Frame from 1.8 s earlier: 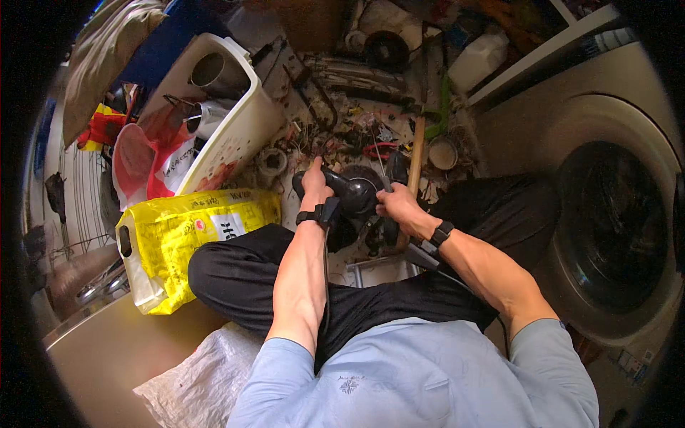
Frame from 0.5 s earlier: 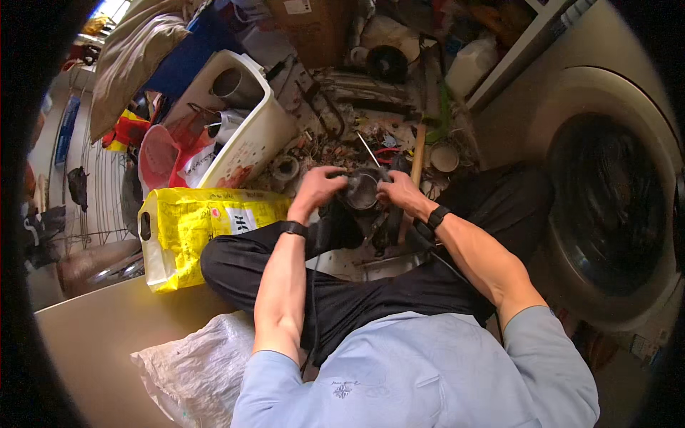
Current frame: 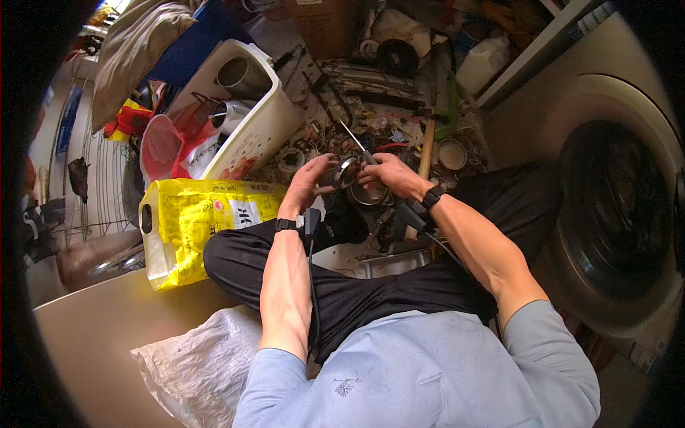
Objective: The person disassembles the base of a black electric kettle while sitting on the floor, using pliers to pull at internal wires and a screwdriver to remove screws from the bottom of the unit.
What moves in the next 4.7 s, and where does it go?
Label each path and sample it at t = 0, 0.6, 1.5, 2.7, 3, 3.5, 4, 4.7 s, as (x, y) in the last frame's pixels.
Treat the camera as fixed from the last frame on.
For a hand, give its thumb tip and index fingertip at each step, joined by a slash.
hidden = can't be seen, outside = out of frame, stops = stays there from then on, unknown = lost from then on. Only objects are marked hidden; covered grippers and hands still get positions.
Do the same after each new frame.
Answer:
black electric kettle with hinged lid: (366, 195) (355, 184) (354, 167) (351, 166) stops
long screwdriver with dark handle: (365, 153) (374, 153) (373, 144) (354, 152) (353, 152) (352, 154) (349, 155) (351, 149)
left hand: (331, 162)/(334, 156) (329, 153)/(328, 154) (328, 140)/(311, 121) (338, 140)/(310, 117) (339, 138)/(310, 116) (341, 139)/(312, 117) (342, 139)/(312, 118) (331, 139)/(309, 119)
right hand: (362, 168)/(362, 169) (377, 170)/(380, 164) (381, 153)/(383, 148) (368, 167)/(363, 154) (366, 168)/(362, 155) (366, 169)/(360, 156) (362, 174)/(358, 161) (358, 154)/(360, 151)

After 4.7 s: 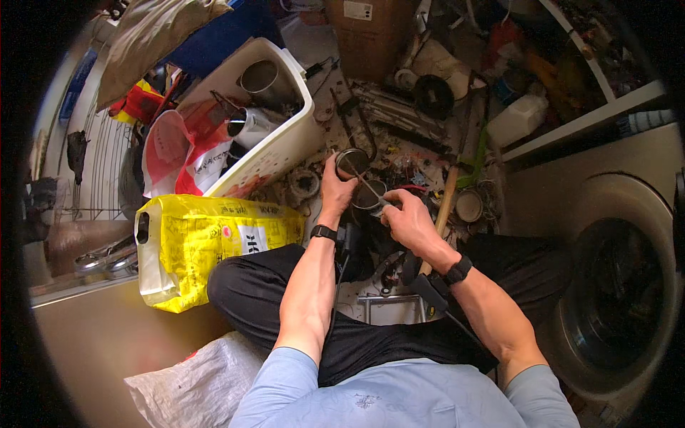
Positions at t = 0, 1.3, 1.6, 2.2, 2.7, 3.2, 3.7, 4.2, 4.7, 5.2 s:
long screwdriver with dark handle: (380, 198) (377, 180) (391, 179) (383, 180) (378, 180) (381, 184) (380, 182) (384, 182) (372, 180) (375, 180)
left hand: (354, 175)/(335, 149) (350, 149)/(346, 156) (354, 148)/(352, 156) (340, 149)/(342, 154) (341, 148)/(342, 154) (347, 148)/(352, 152) (344, 149)/(352, 153) (347, 148)/(350, 153) (345, 149)/(344, 154) (338, 150)/(343, 154)
right hand: (388, 206)/(388, 199) (382, 178)/(390, 178) (406, 154)/(410, 160) (393, 175)/(408, 171) (385, 183)/(399, 170) (380, 193)/(396, 183) (386, 189)/(397, 179) (391, 187)/(401, 173) (382, 187)/(391, 175) (388, 186)/(389, 169)

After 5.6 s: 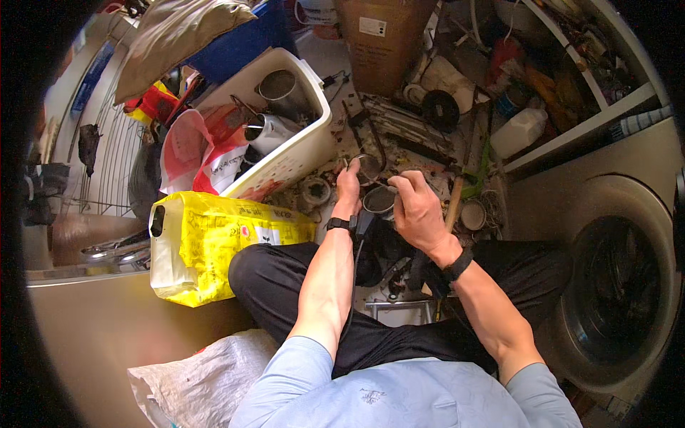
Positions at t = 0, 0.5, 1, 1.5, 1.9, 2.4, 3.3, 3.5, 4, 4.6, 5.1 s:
left hand: (356, 157)/(365, 158) (354, 157)/(361, 160) (362, 157)/(367, 162) (358, 157)/(370, 159) (361, 156)/(366, 160) (361, 172)/(362, 170) (382, 179)/(387, 185) (383, 178)/(388, 185) (380, 178)/(387, 180) (372, 179)/(378, 179) (375, 176)/(380, 176)
right hand: (394, 194)/(398, 179) (404, 196)/(403, 180) (412, 197)/(409, 182) (410, 195)/(411, 176) (411, 196)/(409, 179) (409, 202)/(403, 187) (405, 210)/(407, 192) (408, 208)/(414, 186) (401, 209)/(411, 189) (396, 210)/(401, 191) (401, 209)/(407, 189)

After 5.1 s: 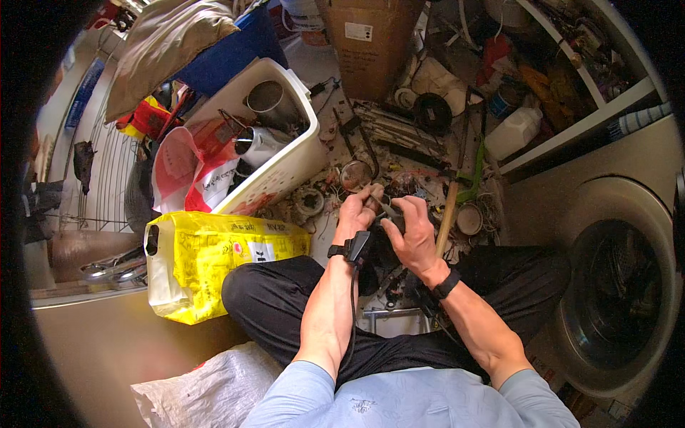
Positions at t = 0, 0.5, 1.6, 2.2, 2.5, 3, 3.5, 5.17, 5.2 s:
black electric kettle with hinged lid: (378, 224) (378, 224) (378, 224) (375, 214) (387, 213) (390, 209) (381, 198) (377, 187) (380, 187)
long screwdriver with dark handle: (385, 208) (385, 208) (412, 191) (415, 167) (424, 172) (416, 188) (407, 190) (380, 164) (383, 164)
left hand: (365, 186)/(371, 185) (364, 184)/(370, 183) (335, 183)/(332, 179) (341, 177)/(347, 176) (378, 206)/(369, 181) (378, 198)/(370, 184) (366, 179)/(359, 171) (378, 187)/(379, 166) (379, 186)/(380, 167)
right hand: (390, 221)/(395, 201) (393, 222)/(395, 202) (428, 204)/(424, 197) (419, 198)/(424, 178) (434, 198)/(439, 180) (428, 206)/(429, 196) (403, 208)/(404, 208) (378, 171)/(387, 177) (378, 172)/(388, 178)

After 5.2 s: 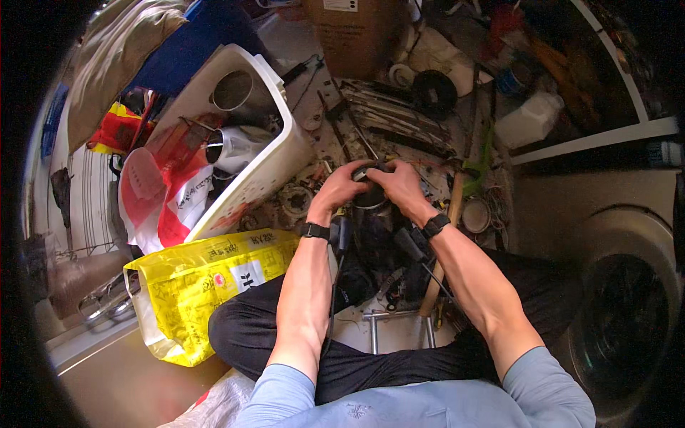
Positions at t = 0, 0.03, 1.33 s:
long screwdriver with dark handle: (376, 159) (379, 158) (387, 169)
left hand: (374, 188)/(374, 161) (375, 187)/(375, 161) (368, 170)/(368, 163)

